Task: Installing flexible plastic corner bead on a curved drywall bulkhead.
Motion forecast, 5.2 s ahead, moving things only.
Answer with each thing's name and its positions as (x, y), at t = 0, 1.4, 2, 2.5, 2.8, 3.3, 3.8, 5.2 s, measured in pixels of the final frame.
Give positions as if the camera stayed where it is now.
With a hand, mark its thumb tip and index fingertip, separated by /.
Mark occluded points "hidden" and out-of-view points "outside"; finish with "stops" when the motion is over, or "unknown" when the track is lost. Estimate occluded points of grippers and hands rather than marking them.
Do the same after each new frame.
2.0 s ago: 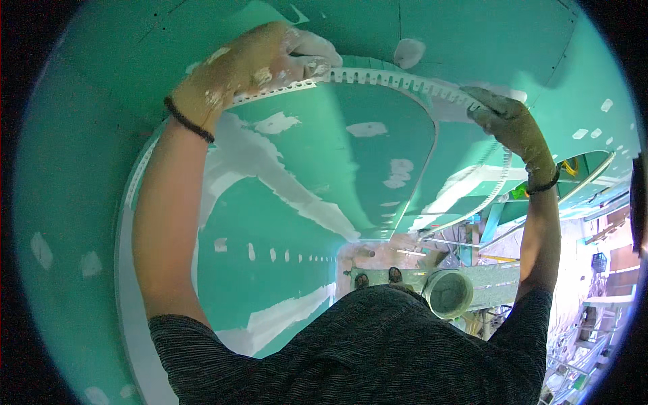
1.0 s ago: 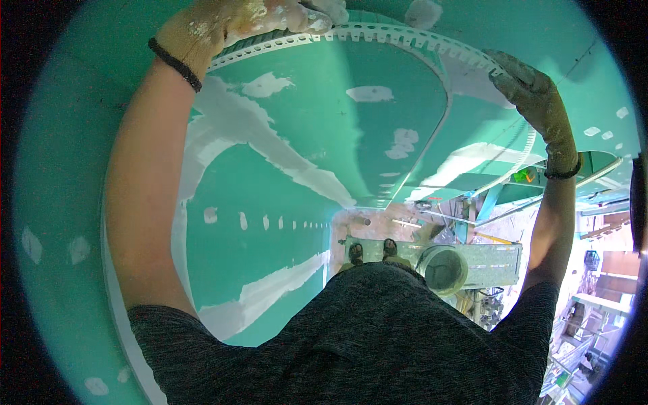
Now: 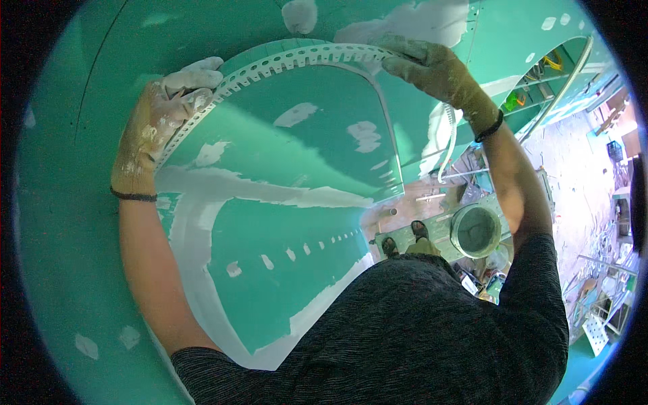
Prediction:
long white perforated corner bead: (329, 54) (317, 62) (334, 63) (347, 74) (346, 81) (344, 95) (338, 91) (342, 62)
left hand: (206, 102)/(215, 83) (195, 101)/(204, 84) (193, 99)/(199, 77) (188, 94)/(192, 78) (184, 96)/(187, 84) (174, 118)/(177, 98) (173, 115)/(179, 98) (211, 65)/(226, 44)
right hand: (387, 72)/(375, 48) (361, 90)/(364, 66) (375, 113)/(379, 92) (381, 112)/(377, 93) (380, 114)/(375, 94) (381, 116)/(371, 98) (372, 116)/(368, 98) (383, 110)/(382, 104)

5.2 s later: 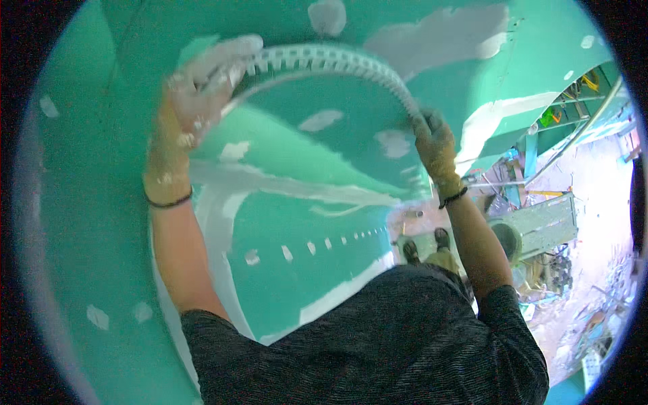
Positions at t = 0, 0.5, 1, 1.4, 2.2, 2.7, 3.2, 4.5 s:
long white perforated corner bead: (370, 67) (417, 102) (374, 93) (376, 145) (339, 182) (330, 211) (333, 216) (360, 202)
right hand: (412, 117)/(412, 110) (414, 109)/(414, 101) (435, 129)/(435, 117) (414, 158)/(404, 138) (345, 192)/(337, 188) (345, 222)/(339, 213) (339, 232)/(314, 178) (352, 213)/(328, 195)

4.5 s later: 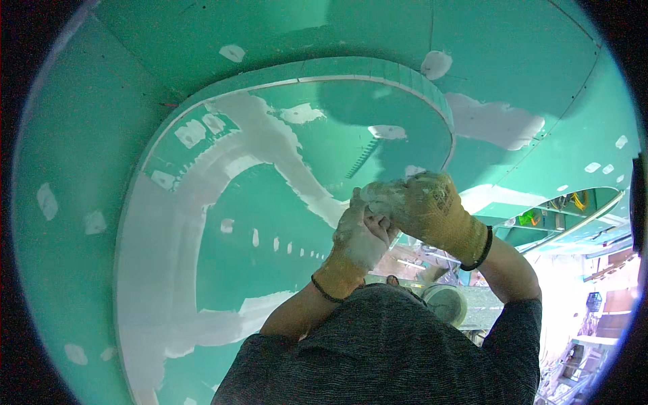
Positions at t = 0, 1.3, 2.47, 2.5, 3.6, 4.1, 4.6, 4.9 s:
long white perforated corner bead: (390, 213) (373, 203) (392, 231) (396, 231) (391, 221) (396, 217) (399, 210) (447, 219)
left hand: (357, 190)/(379, 189) (345, 157)/(356, 154) (394, 230)/(392, 181) (400, 226)/(401, 181) (381, 229)/(380, 217) (388, 219)/(388, 207) (385, 211)/(384, 201) (361, 193)/(354, 183)
right hand: (388, 217)/(377, 193) (369, 216)/(358, 227) (405, 239)/(399, 240) (407, 239)/(401, 242) (398, 232)/(395, 221) (404, 229)/(402, 223) (405, 215)/(406, 210) (455, 181)/(451, 179)

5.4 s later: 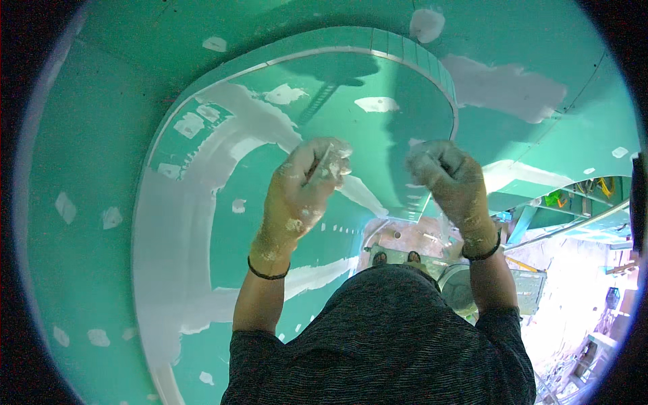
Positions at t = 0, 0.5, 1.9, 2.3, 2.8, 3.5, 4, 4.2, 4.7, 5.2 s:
long white perforated corner bead: (430, 202) (389, 220) (370, 221) (365, 223) (369, 222) (419, 209) (429, 216) (423, 216) (460, 196) (469, 157)
short white corner bead offcut: (324, 162) (276, 232) (134, 157) (142, 159) (149, 152) (139, 165) stops
left hand: (335, 165)/(340, 150) (357, 176)/(353, 152) (150, 122)/(152, 124) (155, 120)/(156, 120) (159, 117)/(158, 119) (404, 219)/(415, 198) (436, 220)/(435, 207) (435, 212)/(432, 205) (467, 170)/(468, 170) (429, 4)/(431, 5)
right hand: (418, 161)/(414, 162) (371, 164)/(372, 156) (363, 183)/(362, 178) (367, 188)/(364, 184) (370, 189)/(370, 184) (421, 154)/(418, 137) (425, 163)/(442, 123) (440, 160)/(443, 127) (446, 227)/(457, 195) (471, 201)/(466, 192)

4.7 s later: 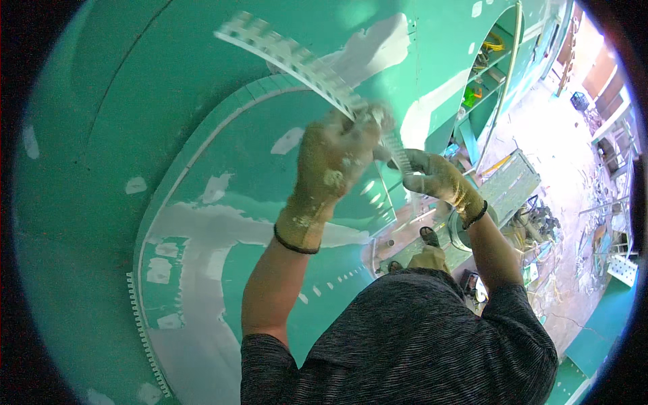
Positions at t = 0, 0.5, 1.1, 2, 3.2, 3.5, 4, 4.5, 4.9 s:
long white perforated corner bead: (395, 147) (377, 119) (351, 112) (325, 125) (302, 151) (286, 150) (278, 157) (278, 159) (290, 168)
left hand: (378, 118)/(381, 121) (265, 35)/(267, 37) (137, 62)/(144, 67) (121, 150)/(125, 160) (132, 178)/(138, 193) (167, 172)/(160, 190) (168, 190)/(157, 212) (177, 190)/(168, 204) (148, 234)/(134, 228)
right hand: (408, 179)/(395, 155) (410, 151)/(401, 150) (385, 139)/(380, 139) (364, 133)/(359, 137) (350, 151)/(348, 151) (350, 152)/(350, 155) (348, 152)/(346, 154) (349, 155)/(352, 158) (342, 152)/(351, 159)

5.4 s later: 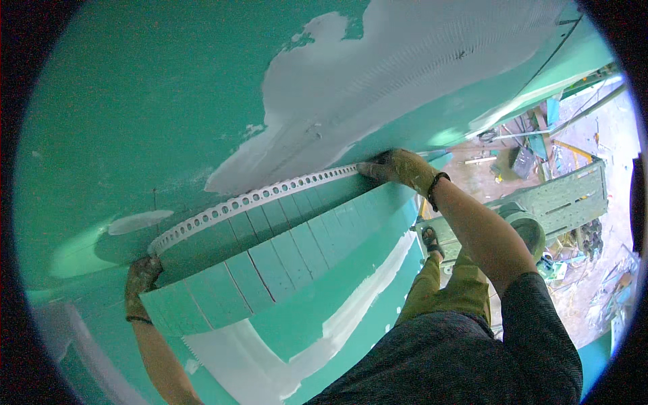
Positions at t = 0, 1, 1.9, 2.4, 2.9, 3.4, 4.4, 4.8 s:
long white perforated corner bead: (294, 186) (327, 179) (282, 191) (256, 177) (261, 168) (274, 167) (343, 114) (367, 119)
left hand: (159, 271)/(159, 266) (174, 228)/(170, 214) (158, 262)/(158, 256) (155, 249)/(163, 259) (163, 250)/(169, 251) (160, 258)/(159, 251) (164, 207)/(165, 196) (159, 250)/(151, 226)
right hand: (360, 169)/(370, 166) (381, 172)/(374, 171) (402, 164)/(392, 167) (391, 159)/(386, 161) (412, 155)/(411, 156) (385, 166)/(396, 140) (417, 137)/(423, 127) (439, 145)/(448, 133)

